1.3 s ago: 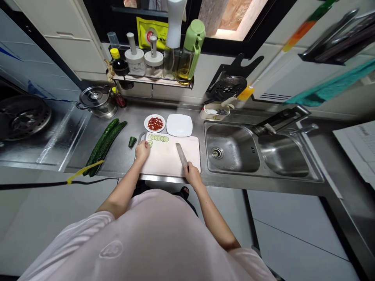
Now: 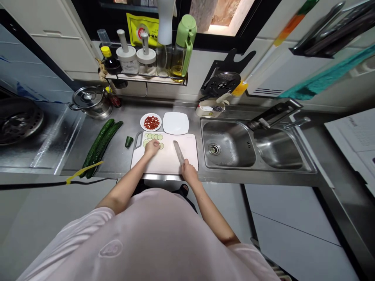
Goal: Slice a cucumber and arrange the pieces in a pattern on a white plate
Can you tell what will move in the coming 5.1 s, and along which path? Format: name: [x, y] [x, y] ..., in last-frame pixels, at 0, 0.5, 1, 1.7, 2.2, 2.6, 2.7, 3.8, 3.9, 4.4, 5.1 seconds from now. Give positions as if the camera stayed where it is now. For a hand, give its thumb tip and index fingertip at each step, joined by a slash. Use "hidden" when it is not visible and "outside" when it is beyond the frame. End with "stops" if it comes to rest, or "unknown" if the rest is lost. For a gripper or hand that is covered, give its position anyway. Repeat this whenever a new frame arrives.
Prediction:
kitchen knife: [180, 155] [177, 155] [170, 160] [170, 160] [169, 157] [169, 157] [168, 157] [169, 157] [168, 157] [168, 156] [170, 159]
right hand: [184, 165]/[184, 164] [181, 165]/[182, 164] [176, 169]/[176, 169] [178, 169]/[176, 167] [176, 167]/[174, 164] [176, 165]/[173, 162] [176, 165]/[173, 162] [176, 166]/[174, 163] [176, 166]/[173, 162] [176, 165]/[174, 162] [179, 170]/[177, 166]

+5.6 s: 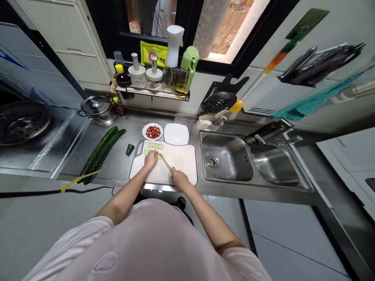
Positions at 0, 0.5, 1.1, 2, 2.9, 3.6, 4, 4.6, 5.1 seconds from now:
kitchen knife: [168, 166] [170, 168] [172, 168] [177, 165] [176, 164] [177, 164] [177, 164] [170, 169] [170, 169]
cucumber slice: [161, 156] [161, 156] [161, 156] [151, 156] [147, 153] stops
cucumber slice: [161, 147] [161, 147] [161, 147] [161, 147] [161, 147] [161, 147] [161, 154] stops
left hand: [156, 155]/[158, 154] [157, 155]/[158, 153] [158, 156]/[160, 154] [149, 156]/[149, 155] [147, 154]/[148, 152] [160, 148]/[161, 145] [160, 156]/[160, 152] stops
right hand: [176, 176]/[173, 173] [177, 180]/[175, 176] [178, 179]/[177, 178] [180, 175]/[180, 175] [180, 176]/[180, 175] [181, 176]/[181, 175] [180, 176]/[181, 175] [176, 180]/[176, 179] [176, 181]/[176, 180]

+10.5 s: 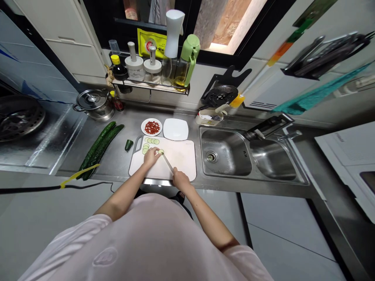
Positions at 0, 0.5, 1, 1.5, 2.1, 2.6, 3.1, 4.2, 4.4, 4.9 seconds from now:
kitchen knife: [169, 165] [168, 162] [170, 166] [178, 162] [179, 160] stops
cucumber slice: [161, 152] [161, 152] [161, 151] [161, 152] [161, 153] [161, 152] [156, 158] [145, 153] [144, 154] hidden
left hand: [160, 154]/[159, 151] [160, 154]/[159, 151] [160, 154]/[159, 151] [161, 155]/[160, 150] [160, 153]/[159, 151] [162, 155]/[159, 152] [155, 158]/[155, 156] [145, 154]/[144, 152] [144, 153]/[143, 151] [157, 144]/[156, 139]
right hand: [176, 176]/[174, 173] [175, 174]/[173, 170] [177, 179]/[175, 175] [181, 174]/[181, 173] [182, 171]/[183, 169] stops

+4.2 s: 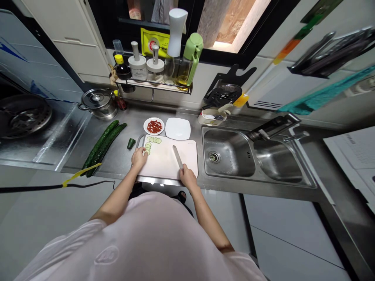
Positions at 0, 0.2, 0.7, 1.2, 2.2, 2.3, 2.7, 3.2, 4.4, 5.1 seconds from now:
kitchen knife: [179, 159] [178, 159] [178, 159] [179, 159] [177, 160] [176, 160] [172, 162] stops
cucumber slice: [159, 140] [159, 140] [159, 140] [159, 141] [164, 152] stops
left hand: [147, 153]/[146, 151] [146, 152]/[145, 150] [159, 143]/[158, 138] [157, 142]/[157, 140] [161, 150]/[161, 148] stops

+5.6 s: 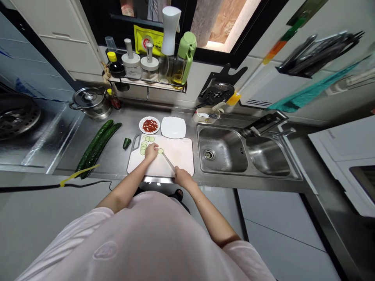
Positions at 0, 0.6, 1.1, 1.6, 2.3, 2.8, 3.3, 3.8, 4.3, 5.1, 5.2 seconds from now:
kitchen knife: [169, 162] [168, 160] [170, 163] [168, 159] [170, 164] [176, 157] [176, 156] stops
cucumber slice: [161, 151] [161, 151] [161, 151] [161, 151] [161, 151] [161, 151] [161, 152] [148, 156] [142, 154] hidden hidden
left hand: [156, 149]/[157, 147] [157, 149]/[158, 147] [157, 149]/[157, 147] [157, 149]/[158, 147] [159, 151]/[160, 148] [160, 151]/[160, 149] [161, 151]/[160, 151] [150, 156]/[147, 157] [141, 154]/[141, 153] [152, 141]/[153, 137] [153, 140]/[153, 136]
right hand: [177, 175]/[176, 172] [175, 170]/[173, 168] [178, 176]/[176, 173] [174, 170]/[172, 168] [177, 177]/[176, 175] [179, 168]/[180, 165] [178, 164]/[180, 161] [178, 164]/[179, 164] stops

